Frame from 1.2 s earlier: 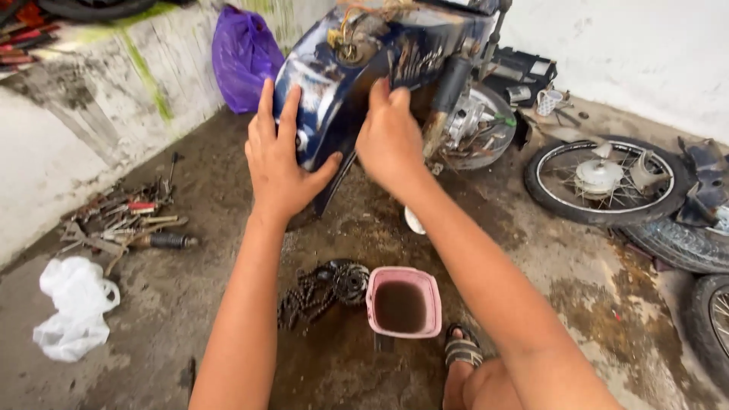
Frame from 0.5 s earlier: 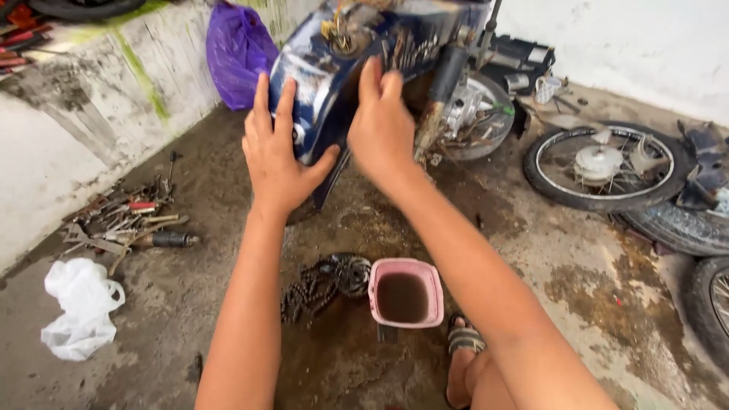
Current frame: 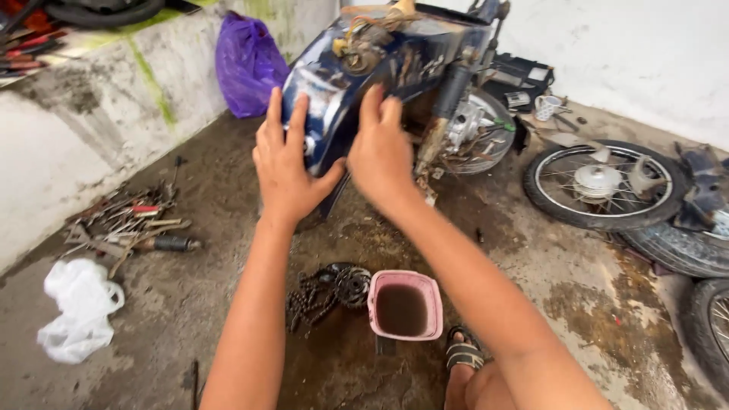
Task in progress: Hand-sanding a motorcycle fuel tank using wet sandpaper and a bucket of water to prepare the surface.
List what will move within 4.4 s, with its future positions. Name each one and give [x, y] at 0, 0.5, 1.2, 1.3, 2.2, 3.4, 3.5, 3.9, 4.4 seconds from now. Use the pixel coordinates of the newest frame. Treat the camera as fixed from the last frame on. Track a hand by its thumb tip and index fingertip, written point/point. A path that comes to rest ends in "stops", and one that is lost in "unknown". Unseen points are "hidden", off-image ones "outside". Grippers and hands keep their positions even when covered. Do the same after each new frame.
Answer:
small reddish-brown piece of sandpaper: [378, 91] [379, 91] [379, 91] [393, 71] hidden [408, 321] [408, 328] [411, 269] [364, 88]
right hand: [363, 131]/[372, 87] [363, 116]/[379, 71] [358, 140]/[377, 85] [372, 109]/[389, 64] [379, 132]/[391, 85] [396, 311]/[397, 319] [395, 320]/[401, 325] [399, 270]/[390, 268] [360, 120]/[365, 84]

